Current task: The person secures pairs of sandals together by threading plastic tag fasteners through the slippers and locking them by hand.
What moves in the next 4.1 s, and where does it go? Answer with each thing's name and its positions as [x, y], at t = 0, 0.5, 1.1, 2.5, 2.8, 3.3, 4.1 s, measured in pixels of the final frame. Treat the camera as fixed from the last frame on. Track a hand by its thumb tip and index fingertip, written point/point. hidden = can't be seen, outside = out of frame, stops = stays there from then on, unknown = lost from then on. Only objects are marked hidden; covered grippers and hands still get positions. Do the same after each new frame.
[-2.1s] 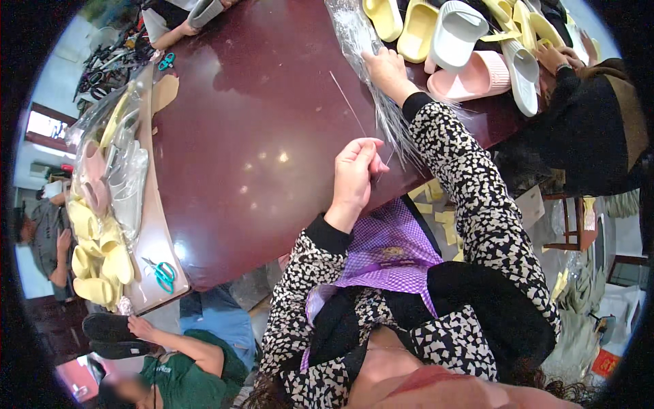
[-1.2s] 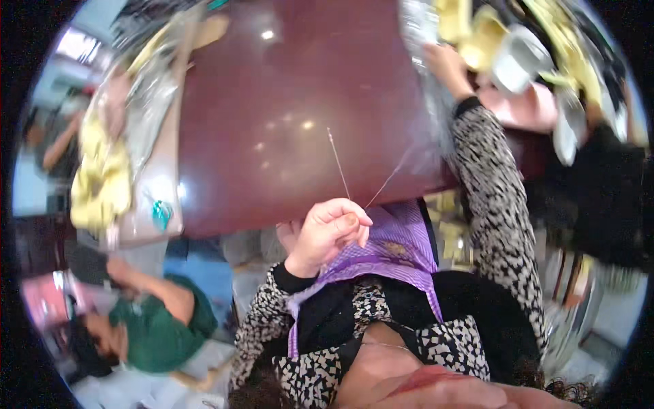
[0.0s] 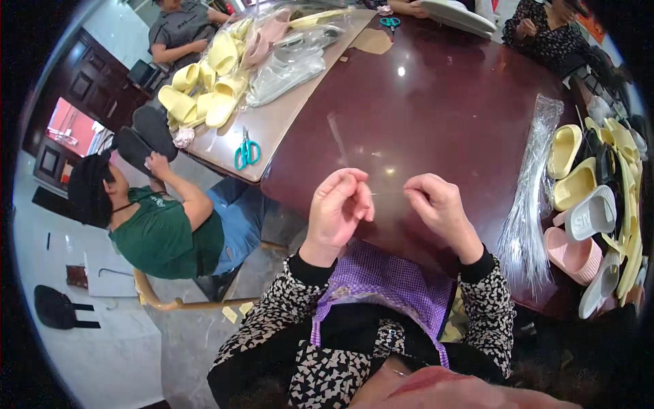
clear plastic tag fastener: [384, 192] [390, 174] [430, 157] [431, 156] [445, 158] [488, 143] [493, 144]
pair of black slide sandals: [145, 139] [145, 139] [145, 139] [145, 139] [145, 139] [145, 139] [416, 166]
left hand: [348, 176]/[365, 177] [326, 164]/[339, 161] [334, 195]/[336, 193] [334, 198]/[336, 194] [338, 195]/[339, 193] [347, 183]/[347, 173] [417, 161]/[404, 154]
right hand: [412, 191]/[411, 187] [432, 171]/[433, 169] [429, 172]/[431, 170] [435, 169]/[434, 168] [449, 161]/[445, 162] [483, 153]/[480, 150] [492, 151]/[489, 149]

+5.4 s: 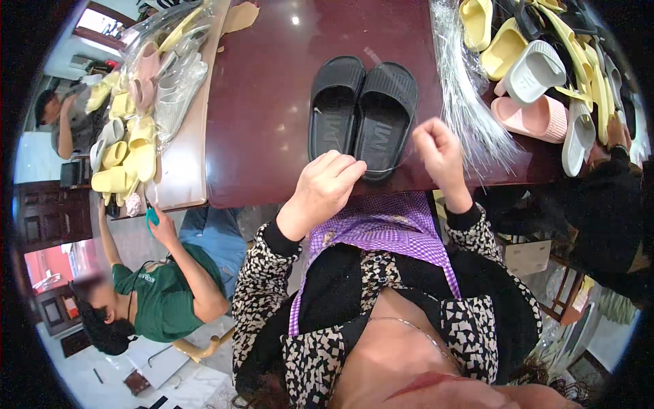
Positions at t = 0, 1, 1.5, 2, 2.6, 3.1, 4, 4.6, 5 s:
clear plastic tag fastener: [407, 148] [385, 130] [373, 101] [368, 92] [349, 79] [358, 56] [339, 68] [338, 76] [339, 79]
pair of black slide sandals: [361, 118] [361, 118] [361, 118] [361, 117] [357, 122] [359, 118] [356, 148] stops
left hand: [351, 174]/[360, 165] [347, 133]/[352, 128] [347, 115]/[349, 110] [347, 112]/[349, 106] [349, 108]/[351, 103] [338, 96]/[340, 84] [335, 67]/[340, 70] [333, 72]/[337, 74] [334, 75]/[337, 77]
right hand: [419, 130]/[417, 138] [405, 131]/[411, 132] [406, 63]/[415, 62] [395, 59]/[402, 55] [339, 56]/[341, 56] [351, 39]/[351, 42] [349, 67]/[347, 67] [343, 74]/[346, 73] [345, 76]/[346, 76]

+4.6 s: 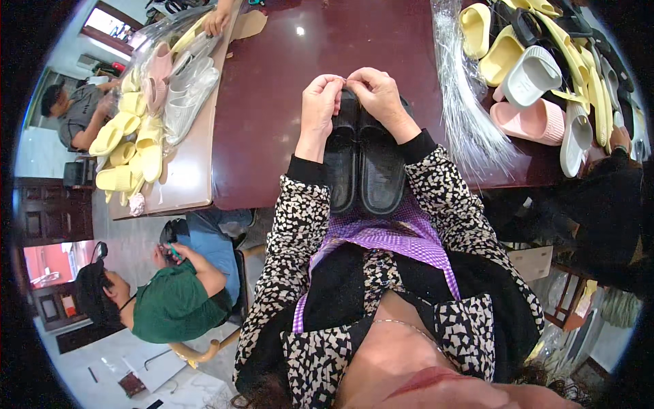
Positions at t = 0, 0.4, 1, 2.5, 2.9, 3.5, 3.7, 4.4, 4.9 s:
pair of black slide sandals: [361, 151] [359, 153] [360, 152] [403, 96] hidden hidden hidden hidden hidden
clear plastic tag fastener: hidden hidden hidden hidden hidden hidden [471, 179] [457, 191] [438, 154]
left hand: [339, 79]/[344, 81] [341, 83]/[343, 84] [326, 81]/[330, 81] [293, 98]/[295, 94] [294, 98]/[296, 93] [295, 98]/[297, 93] [301, 99]/[302, 95] [444, 184]/[454, 180] [431, 163]/[435, 163]
right hand: [349, 81]/[352, 80] [352, 83]/[352, 83] [366, 78]/[366, 77] [418, 84]/[420, 80] unknown

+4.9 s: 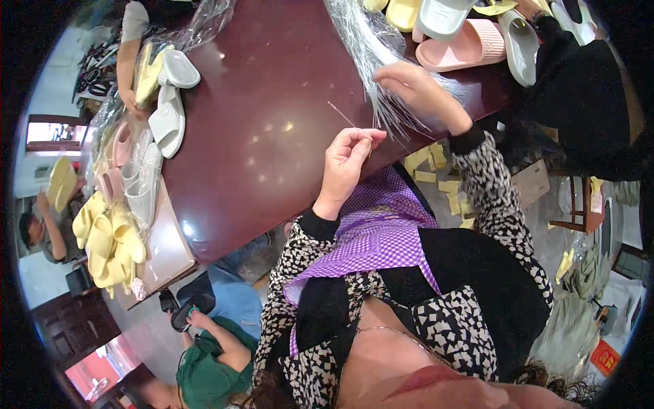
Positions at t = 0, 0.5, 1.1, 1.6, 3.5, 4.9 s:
clear plastic tag fastener: [372, 128] [372, 159] [347, 192] [301, 236] [289, 206] [334, 144]
left hand: [369, 140]/[373, 138] [366, 168]/[370, 167] [334, 208]/[337, 205] [267, 254]/[272, 254] [239, 215]/[241, 210] [168, 217]/[147, 191]
right hand: [386, 83]/[380, 80] [362, 67]/[355, 50] [360, 62]/[355, 46] [361, 57]/[357, 40] [322, 195]/[322, 197] [351, 146]/[348, 149]

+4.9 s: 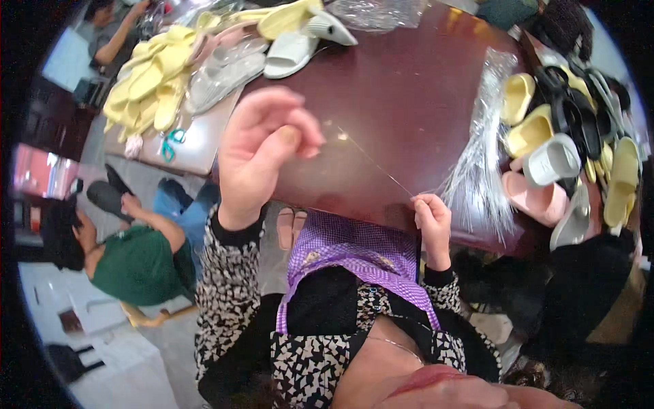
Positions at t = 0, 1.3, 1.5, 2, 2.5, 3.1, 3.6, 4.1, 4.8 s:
clear plastic tag fastener: [407, 191] [415, 191] [413, 181] [399, 121] [413, 117] [404, 126] [405, 126] [406, 126] [410, 132]
left hand: [292, 131]/[296, 93] [351, 123]/[345, 41] [310, 164]/[302, 133] [308, 191]/[305, 173] [333, 170]/[335, 157] [331, 171]/[333, 159] [330, 171]/[333, 161] [329, 171]/[332, 160] [335, 173]/[335, 161]
right hand: [417, 203]/[413, 203] [425, 203]/[421, 201] [424, 199]/[419, 197] [408, 127]/[401, 124] [416, 129]/[410, 129] [405, 131]/[398, 131] unknown

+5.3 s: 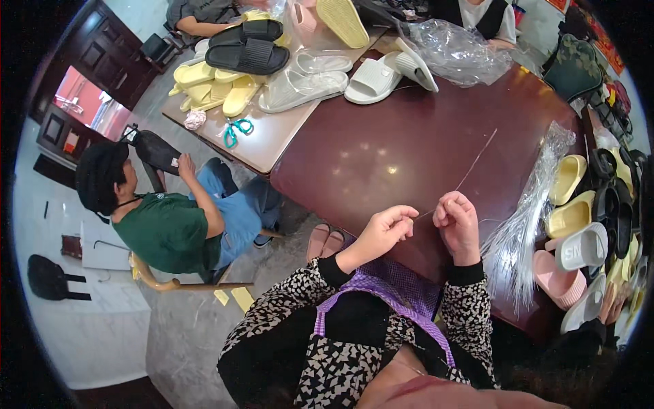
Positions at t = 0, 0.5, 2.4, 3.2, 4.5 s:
clear plastic tag fastener: [450, 196] [451, 197] [459, 198] [460, 197] [465, 194]
pair of black slide sandals: [156, 157] [156, 157] [156, 157] [156, 157] [366, 128]
left hand: [410, 224]/[417, 216] [404, 238]/[408, 238] [402, 238]/[404, 240] [390, 230]/[391, 232] [367, 129]/[351, 98]

